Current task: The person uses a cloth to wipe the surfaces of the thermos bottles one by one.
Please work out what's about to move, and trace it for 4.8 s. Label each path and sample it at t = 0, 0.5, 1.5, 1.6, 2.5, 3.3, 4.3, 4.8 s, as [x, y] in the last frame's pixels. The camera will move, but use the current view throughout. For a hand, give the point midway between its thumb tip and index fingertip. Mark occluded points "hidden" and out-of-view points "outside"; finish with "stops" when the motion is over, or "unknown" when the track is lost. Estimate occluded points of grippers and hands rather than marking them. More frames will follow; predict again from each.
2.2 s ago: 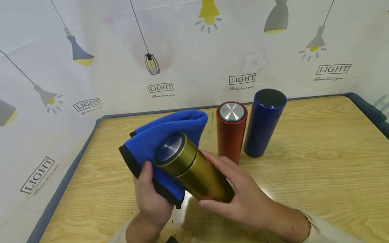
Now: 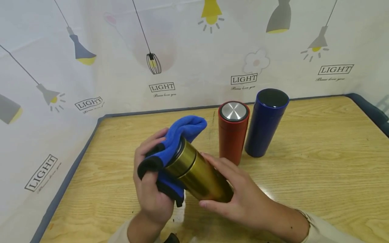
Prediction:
gold thermos bottle: [198, 173] [198, 174] [198, 172] [199, 172] [229, 155] [250, 145] [248, 144] [251, 143]
blue cloth with black trim: [168, 152] [170, 151] [168, 152] [168, 152] [201, 187] [229, 205] stops
left hand: [162, 150] [164, 148] [163, 148] [162, 147] [196, 160] [216, 178] [216, 180] [214, 175]
right hand: [200, 175] [200, 174] [201, 174] [202, 174] [231, 160] [241, 150] [240, 151] [243, 149]

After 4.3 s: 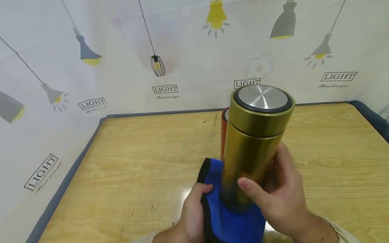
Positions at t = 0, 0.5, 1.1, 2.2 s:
gold thermos bottle: [252, 148] [255, 147] [269, 163] [309, 140]
blue cloth with black trim: [231, 211] [230, 208] [226, 205] [219, 209]
left hand: [218, 184] [216, 178] [216, 178] [207, 191]
right hand: [244, 155] [247, 153] [258, 168] [303, 136]

